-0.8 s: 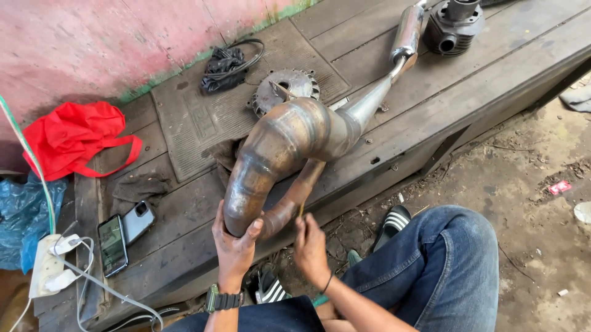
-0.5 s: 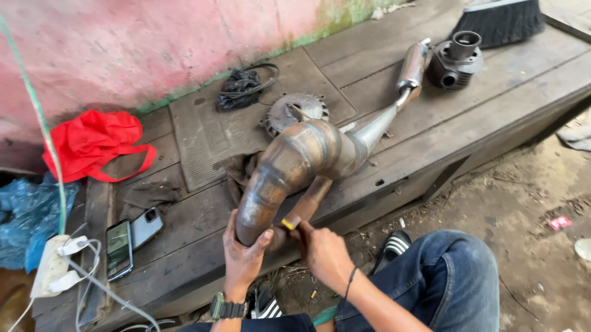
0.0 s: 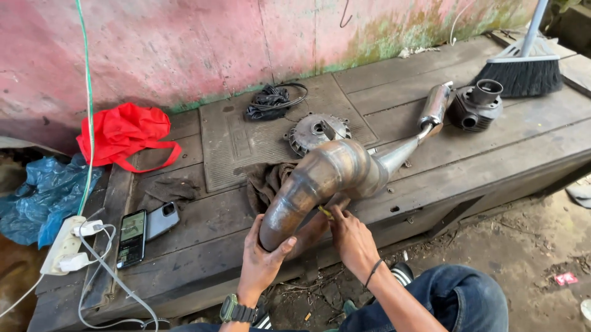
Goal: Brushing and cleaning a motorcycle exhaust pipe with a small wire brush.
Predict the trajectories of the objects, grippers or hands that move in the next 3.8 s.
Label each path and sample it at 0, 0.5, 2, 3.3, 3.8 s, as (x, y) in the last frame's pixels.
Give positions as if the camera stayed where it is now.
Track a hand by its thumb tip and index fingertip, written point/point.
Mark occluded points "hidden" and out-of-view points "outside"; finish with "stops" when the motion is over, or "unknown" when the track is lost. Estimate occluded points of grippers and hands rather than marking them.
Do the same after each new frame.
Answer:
right hand: (338, 222)/(332, 214) (335, 225)/(322, 212) (324, 227)/(319, 217) (322, 226)/(320, 224) (326, 225)/(318, 223)

